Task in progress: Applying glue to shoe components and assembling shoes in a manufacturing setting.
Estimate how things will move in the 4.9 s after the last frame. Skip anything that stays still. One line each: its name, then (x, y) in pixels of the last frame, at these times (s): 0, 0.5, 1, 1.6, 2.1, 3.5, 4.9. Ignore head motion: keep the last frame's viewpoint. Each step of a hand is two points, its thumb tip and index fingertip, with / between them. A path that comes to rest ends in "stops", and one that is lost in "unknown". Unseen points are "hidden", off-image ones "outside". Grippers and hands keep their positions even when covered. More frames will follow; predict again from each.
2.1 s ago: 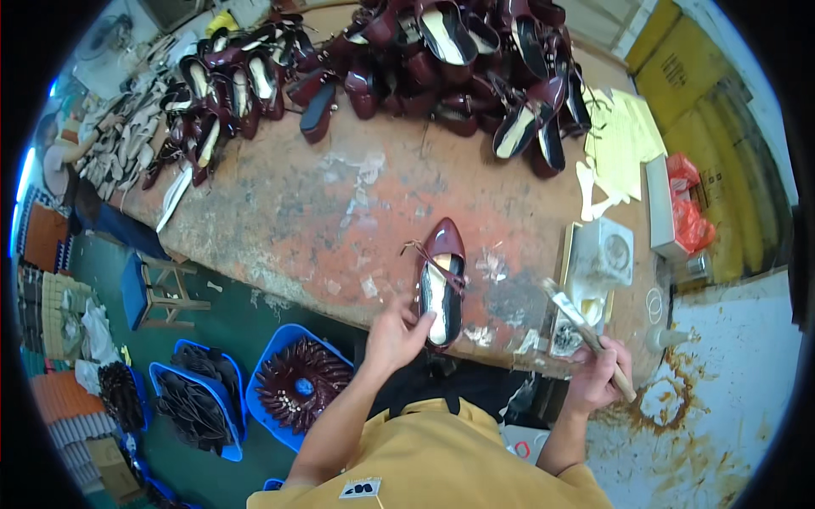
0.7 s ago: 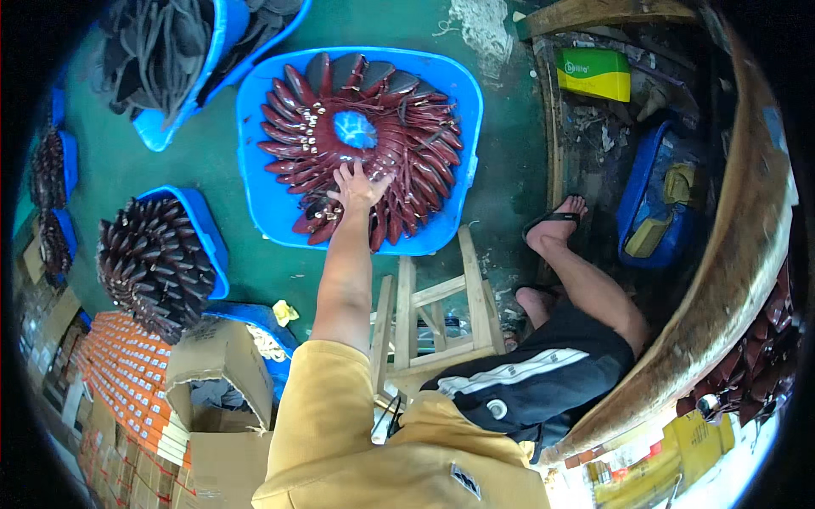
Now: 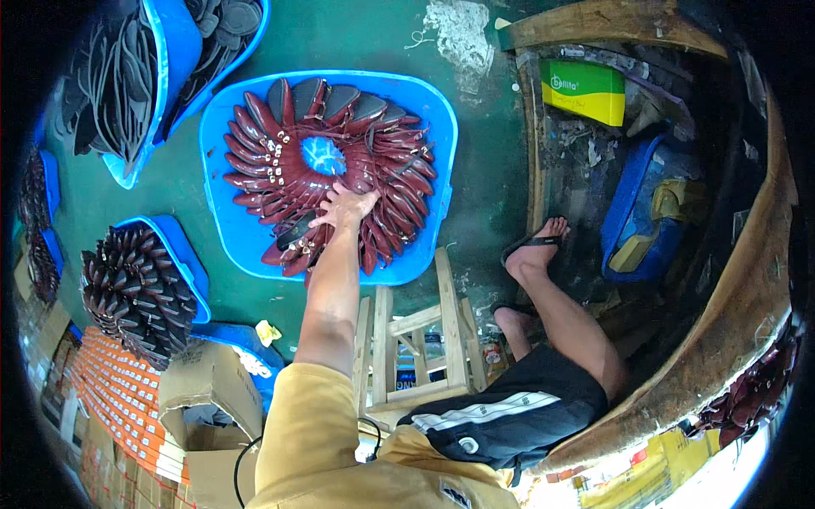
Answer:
wooden-handled glue brush: hidden hidden hidden (569, 503) (555, 494) (568, 487) (587, 498)
nested stack of burgundy shoes: (357, 223) (354, 221) (301, 310) (734, 430) (679, 445) stops
burgundy patent shoe: hidden hidden hidden hidden (642, 441) (608, 442) (602, 440)
left hand: (380, 191)/(334, 183) (369, 196)/(330, 192) (348, 322)/(313, 267) (671, 430)/(677, 418) (658, 447)/(692, 441) (559, 462)/(600, 459) (560, 471)/(574, 470)
right hand: (525, 229)/(557, 211) (517, 233)/(550, 215) (632, 448)/(639, 441) outside (548, 506)/(553, 498) (575, 485)/(572, 484) (585, 498)/(589, 498)

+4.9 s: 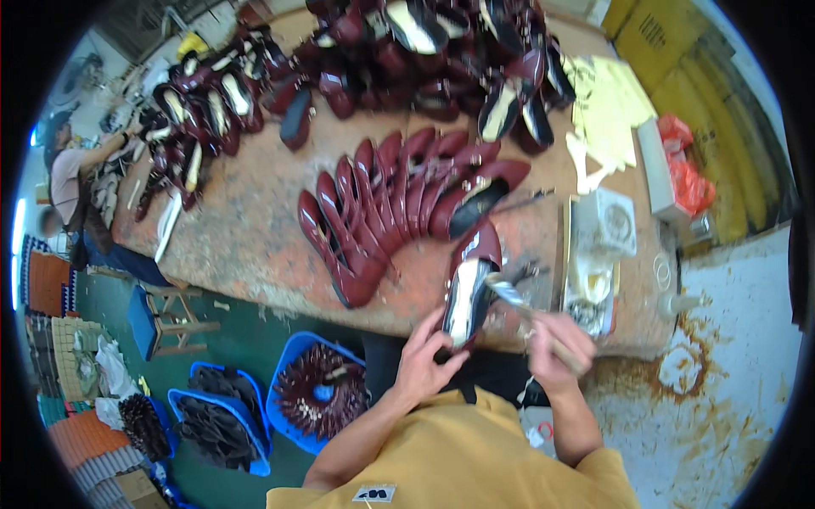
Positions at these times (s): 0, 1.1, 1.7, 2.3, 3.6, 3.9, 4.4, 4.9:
wooden-handled glue brush: (535, 321) (631, 291) (547, 311) (497, 322) (624, 309) (624, 293) (608, 311) (499, 332)
burgundy patent shoe: (481, 197) (464, 284) (467, 300) (471, 300) hidden hidden hidden hidden
burgundy patent shoe: hidden (458, 187) (458, 187) (458, 187) (469, 189) (467, 281) (464, 286) (471, 287)
left hand: (463, 356)/(450, 343) (446, 303)/(445, 279) (485, 266)/(493, 262) (492, 260)/(504, 257) (439, 203)/(427, 205) (444, 301)/(433, 304) (429, 274)/(432, 283) (445, 280)/(447, 277)
right hand: (541, 322)/(539, 316) (627, 285)/(623, 288) (558, 305)/(555, 302) (493, 327)/(488, 322) (628, 304)/(626, 301) (621, 286)/(619, 290) (628, 298)/(621, 305) (494, 326)/(494, 325)

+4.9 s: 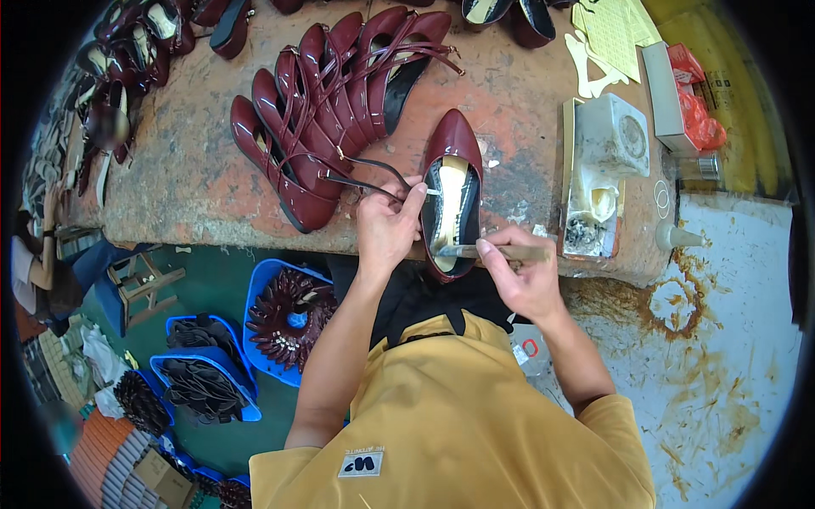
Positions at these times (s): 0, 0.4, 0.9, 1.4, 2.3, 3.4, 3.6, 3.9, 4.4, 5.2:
wooden-handled glue brush: (494, 252) (478, 222) (627, 235) (631, 235) (559, 222) (499, 260) (612, 247) (619, 232) (627, 218) (490, 199)
burgundy patent shoe: (452, 193) (450, 189) (131, 17) hidden hidden hidden hidden hidden hidden hidden
burgundy patent shoe: (407, 70) (407, 70) (407, 70) (421, 60) (451, 190) (449, 189) (396, 138) hidden hidden hidden
burgundy patent shoe: hidden hidden hidden hidden (369, 73) (369, 73) (372, 72) (377, 69) (423, 150) (438, 184)
left hand: (421, 186)/(422, 182) (424, 184)/(424, 180) (131, 74)/(158, 68) (387, 68)/(387, 30) (414, 172)/(419, 177) (429, 191)/(421, 185) (342, 140)/(346, 143) (350, 45)/(324, 43) (424, 143)/(412, 143) (419, 181)/(420, 179)
right hand: (487, 244)/(487, 243) (478, 218)/(473, 202) (643, 247)/(638, 232) (636, 231)/(633, 228) (578, 218)/(571, 214) (494, 245)/(496, 238) (619, 260)/(616, 244) (628, 239)/(625, 226) (631, 213)/(628, 214) (488, 201)/(491, 193)

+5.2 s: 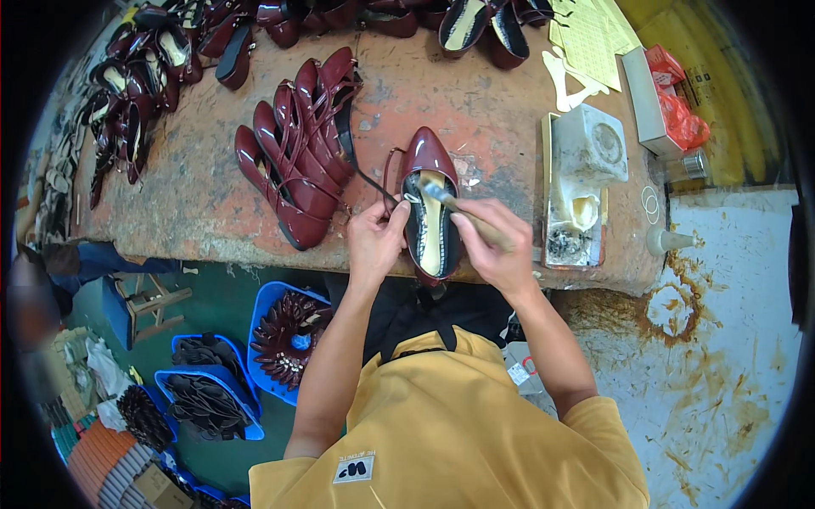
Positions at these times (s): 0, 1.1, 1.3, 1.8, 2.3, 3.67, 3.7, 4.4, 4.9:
wooden-handled glue brush: (467, 215) (579, 237) (588, 234) (611, 225) (639, 232) (484, 281) (492, 290) (627, 250) (619, 228)
burgundy patent shoe: (429, 206) (271, 92) hidden hidden hidden hidden hidden hidden hidden
burgundy patent shoe: (336, 108) (336, 108) (336, 108) (358, 83) (439, 220) (446, 222) (447, 221) hidden hidden
burgundy patent shoe: hidden hidden hidden hidden (396, 149) (396, 149) (396, 149) (390, 101) (421, 170)
left hand: (405, 202)/(408, 201) (236, 115)/(249, 126) (270, 79)/(249, 71) (340, 72)/(328, 51) (416, 203)/(411, 194) (424, 224)/(401, 212) (424, 233)/(404, 226) (368, 135)/(361, 80) (449, 203)/(436, 199)
right hand: (466, 216)/(468, 209) (591, 248)/(585, 235) (600, 236)/(597, 225) (609, 218)/(608, 218) (647, 223)/(640, 229) (473, 273)/(475, 268) (492, 279)/(492, 274) (638, 254)/(633, 246) (615, 218)/(613, 224)

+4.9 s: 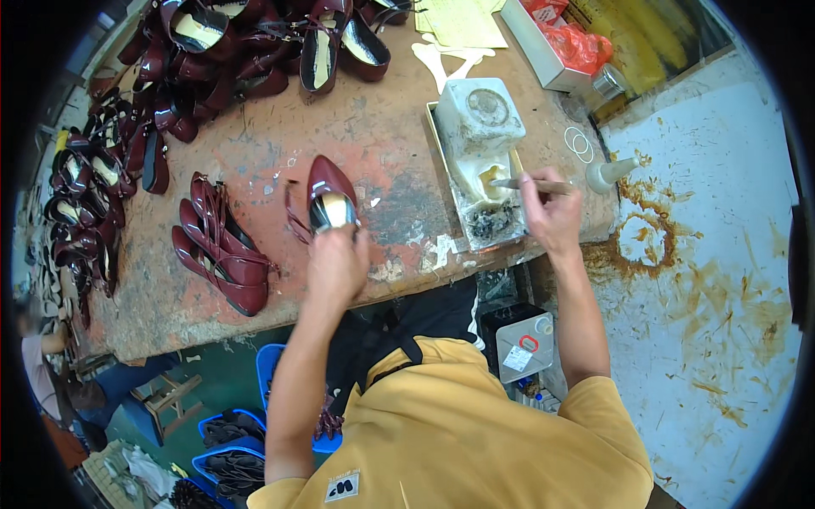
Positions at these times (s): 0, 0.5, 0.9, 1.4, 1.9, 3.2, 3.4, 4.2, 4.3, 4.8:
wooden-handled glue brush: (534, 186) (519, 212) (389, 264) (374, 253) (481, 222) (522, 208) (396, 244) (375, 262) (381, 284) (545, 200)
burgundy patent shoe: (332, 210) (355, 235) (368, 239) (371, 236) (106, 198) hidden hidden hidden hidden hidden
burgundy patent shoe: (223, 227) (223, 227) (223, 227) (223, 227) (223, 227) (353, 240) (350, 241) (349, 239) (351, 239) hidden
left hand: (359, 233)/(348, 233) (330, 240)/(330, 238) (335, 250)/(338, 243) (340, 248)/(343, 243) (123, 237)/(140, 238) (321, 231)/(323, 239) (320, 236)/(321, 237) (342, 259)/(317, 266) (350, 267)/(337, 272) (169, 226)/(158, 196)
right hand: (525, 178)/(526, 185) (537, 188)/(532, 198) (378, 261)/(378, 259) (374, 251)/(363, 242) (496, 222)/(488, 214) (537, 188)/(530, 197) (392, 242)/(390, 236) (364, 254)/(363, 246) (373, 276)/(373, 269) (565, 197)/(557, 190)

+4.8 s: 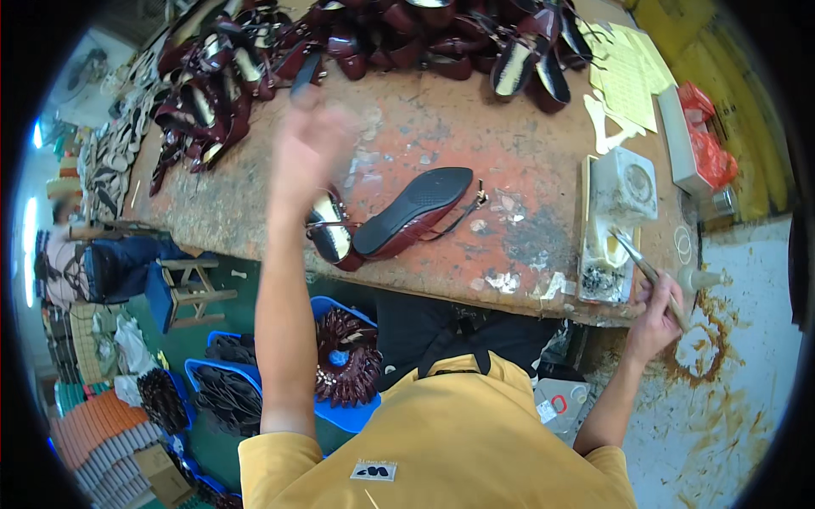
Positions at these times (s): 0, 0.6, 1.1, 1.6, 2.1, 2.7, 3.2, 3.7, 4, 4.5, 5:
wooden-handled glue brush: (649, 276) (646, 261) (629, 273) (500, 283) (484, 265) (638, 275) (642, 257) (644, 273) (484, 245) (481, 266) (500, 288)
burgundy patent shoe: (411, 213) (456, 236) (463, 239) (470, 240) (464, 235) hidden hidden hidden hidden hidden hidden
burgundy patent shoe: (331, 229) (331, 229) (331, 229) (331, 229) (331, 229) (334, 216) (444, 236) (451, 239) stops
left hand: (333, 138)/(327, 106) (453, 244)/(441, 214) (435, 228)/(436, 234) (446, 234)/(448, 226) (448, 239)/(447, 237) (322, 213)/(290, 185) (425, 239)/(420, 228) (427, 228)/(426, 225) (429, 230)/(429, 225) (433, 232)/(433, 226) (429, 234)/(428, 234)
right hand: (666, 280)/(661, 272) (644, 252)/(641, 255) (644, 260)/(635, 263) (489, 276)/(490, 276) (480, 265)/(479, 258) (645, 277)/(643, 267) (642, 249)/(638, 254) (656, 258)/(647, 262) (480, 246)/(480, 238) (478, 273)/(472, 267) (507, 283)/(503, 275)

